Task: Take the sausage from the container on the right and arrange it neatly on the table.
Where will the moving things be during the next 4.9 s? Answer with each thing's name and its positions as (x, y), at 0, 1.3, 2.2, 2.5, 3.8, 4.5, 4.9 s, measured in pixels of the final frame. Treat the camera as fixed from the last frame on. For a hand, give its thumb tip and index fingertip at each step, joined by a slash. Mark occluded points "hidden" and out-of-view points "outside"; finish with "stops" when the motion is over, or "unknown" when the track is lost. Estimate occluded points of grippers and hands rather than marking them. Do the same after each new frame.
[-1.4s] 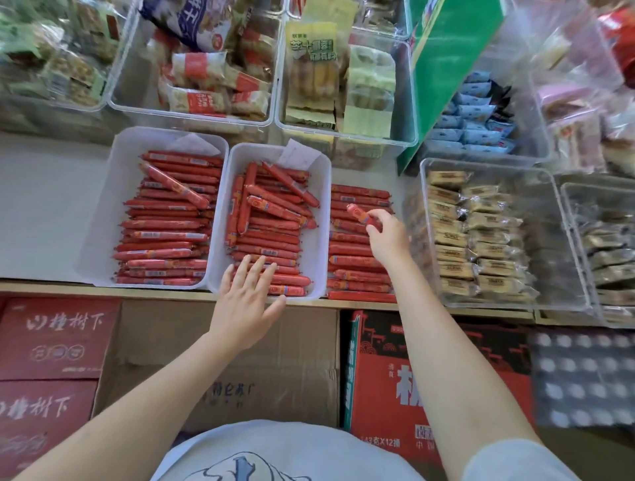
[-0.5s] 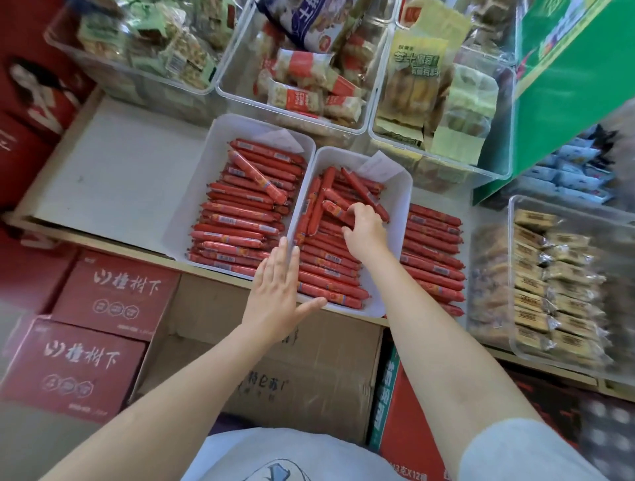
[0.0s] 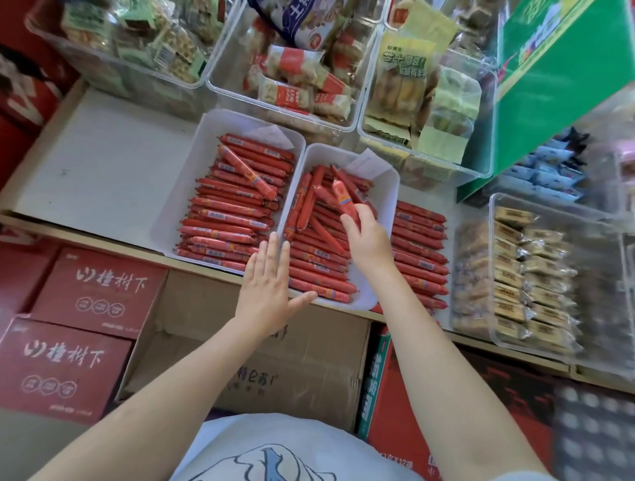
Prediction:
red sausage stick: (346, 202) (413, 247) hidden hidden hidden hidden hidden
red sausage stick: hidden (324, 219) (426, 215) (427, 241) stops
red sausage stick: (311, 198) (311, 198) (311, 198) (311, 198) (396, 229) (410, 307) (408, 308)
left hand: (316, 289)/(282, 240) (325, 293)/(296, 244) (344, 303)/(322, 257) (347, 300)/(326, 260) (334, 300)/(318, 259) (352, 309)/(340, 269) (341, 306)/(331, 265)
right hand: (347, 215)/(349, 212) (314, 224)/(319, 220) (440, 174)/(426, 192) (402, 224)/(408, 227) (397, 230)/(389, 233) (410, 306)/(407, 309) (415, 309)/(407, 316)

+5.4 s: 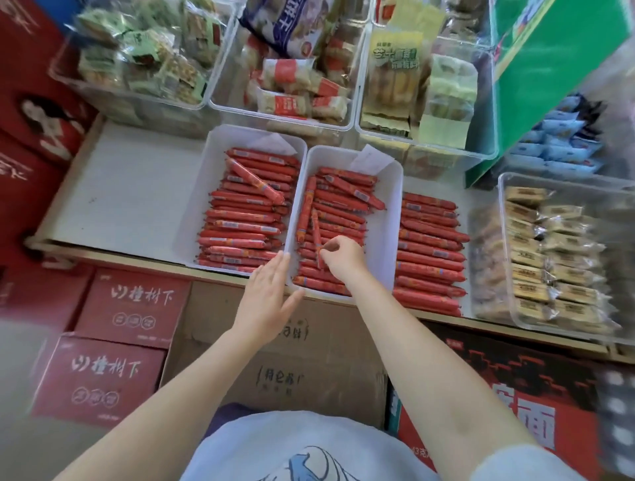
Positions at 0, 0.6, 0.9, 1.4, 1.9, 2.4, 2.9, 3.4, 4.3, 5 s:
red sausage stick: (306, 210) (306, 207) (304, 208) (425, 233) (425, 284) (430, 289) (430, 289) hidden hidden hidden
red sausage stick: hidden hidden hidden (331, 287) (331, 287) (329, 287) (327, 286) (374, 237) (433, 261) (436, 259)
red sausage stick: hidden hidden hidden (330, 273) (330, 273) (330, 273) (330, 273) (330, 273) (330, 273) (348, 263)
red sausage stick: (317, 239) (329, 236) (334, 235) (342, 233) stops
left hand: (302, 286)/(286, 250) (294, 282)/(283, 246) (294, 283)/(284, 247) (350, 307)/(345, 279) (346, 335)/(362, 298) (302, 330)/(307, 292) (298, 337)/(306, 292) (316, 324)/(321, 289) (324, 288)/(325, 280) (340, 269)/(335, 267)
right hand: (322, 249)/(323, 249) (302, 213)/(307, 223) (299, 208)/(295, 214) (431, 231)/(424, 234) (431, 288)/(423, 298) (340, 274)/(334, 277) (321, 283)/(329, 281) (376, 223)/(361, 230) (434, 256)/(428, 264) (378, 246)/(390, 247)

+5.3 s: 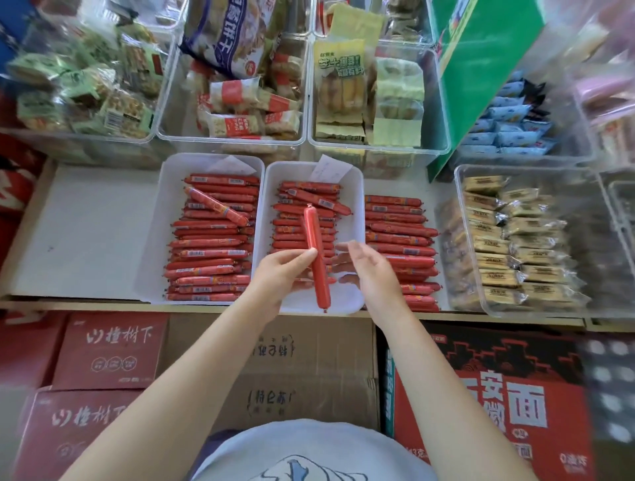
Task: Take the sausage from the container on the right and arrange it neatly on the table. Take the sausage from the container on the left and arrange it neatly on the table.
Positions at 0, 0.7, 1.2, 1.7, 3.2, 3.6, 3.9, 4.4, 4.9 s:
red sausage stick: (316, 258) (390, 240) (400, 231) hidden hidden hidden hidden hidden hidden
red sausage stick: (319, 200) (319, 200) (319, 200) (319, 200) (409, 245) (401, 251) (396, 251) (399, 265) (399, 265)
red sausage stick: hidden hidden hidden hidden (313, 274) (313, 274) (313, 274) (304, 273) (244, 302)
red sausage stick: (312, 245) (312, 245) (312, 245) (308, 236) (297, 245) stops
left hand: (315, 251)/(322, 257) (297, 313)/(290, 295) (281, 303)/(267, 270) (292, 307)/(264, 254) (316, 302)/(274, 252) (313, 305)/(274, 253) (297, 306)/(264, 252) (289, 304)/(263, 252) (254, 310)/(253, 289)
right hand: (349, 244)/(335, 248) (402, 246)/(390, 228) (383, 233)/(376, 220) (307, 243)/(310, 220) (412, 238)/(406, 245) (404, 241)/(402, 257) (401, 240)/(403, 245) (312, 279)/(316, 270) (245, 291)/(254, 299)

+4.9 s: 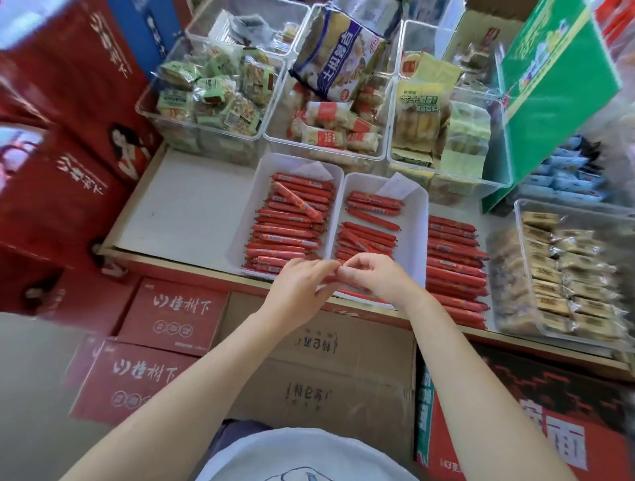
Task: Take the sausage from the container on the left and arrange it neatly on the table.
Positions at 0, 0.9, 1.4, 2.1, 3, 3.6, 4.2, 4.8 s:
red sausage stick: (335, 275) (191, 252) (189, 261) stops
red sausage stick: (363, 296) (363, 296) (360, 290) (355, 281) (172, 241) (190, 256) stops
red sausage stick: hidden hidden hidden hidden hidden (334, 276) (353, 280) (360, 295)
left hand: (340, 284)/(340, 267) (201, 258)/(201, 248) (289, 299)/(294, 276) (307, 305)/(311, 276) (174, 234)/(178, 244) (197, 248)/(203, 245) (298, 311)/(306, 279) (296, 309)/(307, 275)
right hand: (338, 266)/(341, 275) (242, 257)/(262, 255) (346, 266)/(343, 261) (359, 279)/(365, 286) (247, 256)/(261, 244) (247, 255)/(259, 243) (372, 284)/(363, 280) (356, 291)/(368, 300)

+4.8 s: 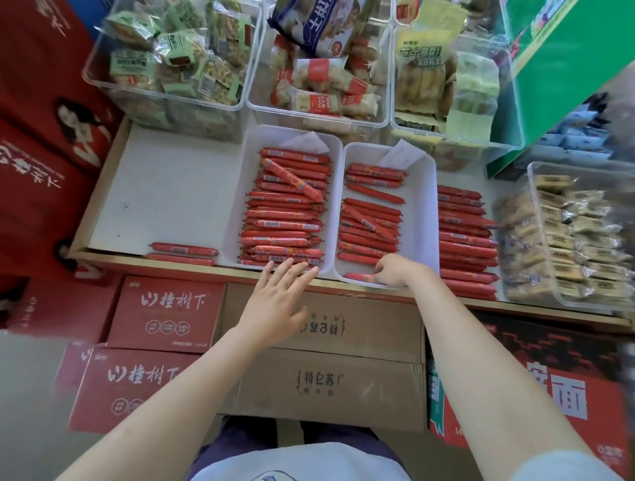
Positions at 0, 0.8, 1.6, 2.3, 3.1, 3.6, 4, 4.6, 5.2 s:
red sausage stick: (371, 279) (171, 239) (173, 242) (182, 242) stops
red sausage stick: (363, 261) (363, 261) (363, 261) (362, 256) (224, 241) (176, 219) (177, 235) stops
red sausage stick: hidden (350, 261) (350, 261) (350, 261) (350, 261) (350, 261) (350, 261) (357, 264) (353, 233)
left hand: (306, 303)/(315, 265) (152, 244)/(159, 234) (189, 242)/(187, 221) (311, 286)/(308, 261) (212, 260)/(206, 228) (190, 227)/(185, 209) (203, 251)/(196, 224) (305, 295)/(303, 266) (300, 270)/(301, 240)
right hand: (367, 275)/(379, 283) (204, 252)/(216, 227) (211, 244)/(223, 219) (367, 269)/(374, 259) (230, 248)/(226, 235) (210, 244)/(225, 219) (210, 245)/(223, 218) (369, 263)/(374, 261) (365, 239)/(361, 233)

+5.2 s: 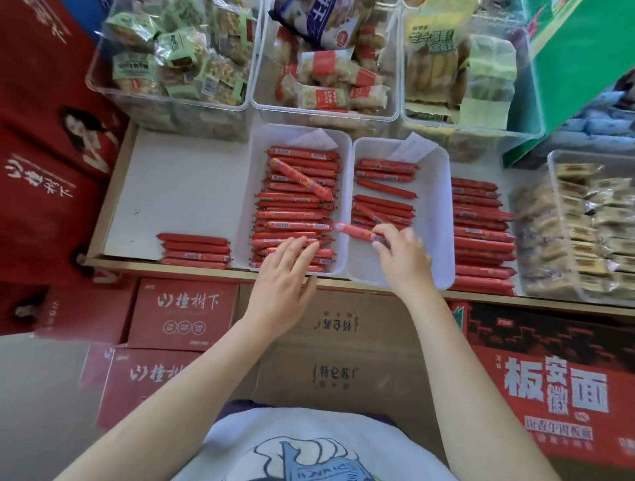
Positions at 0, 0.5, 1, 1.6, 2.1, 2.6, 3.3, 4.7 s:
red sausage stick: (365, 234) (244, 228) (197, 232) stops
red sausage stick: (375, 215) (375, 215) (375, 215) (377, 217) (369, 213) (267, 235) (198, 225) (193, 224)
red sausage stick: hidden hidden hidden hidden hidden (375, 238) (375, 238) (292, 252)
left hand: (312, 274)/(313, 243) (210, 249)/(221, 231) (208, 241)/(207, 223) (296, 270)/(293, 254) (297, 268)/(295, 248) (244, 239)/(249, 233) (219, 238)/(213, 222) (280, 254)/(284, 242)
right hand: (378, 240)/(373, 234) (266, 247)/(274, 223) (273, 254)/(280, 236) (378, 227)/(386, 210) (375, 227)/(375, 220) (286, 246)/(289, 220) (291, 259)/(292, 242) (287, 255)/(290, 246)

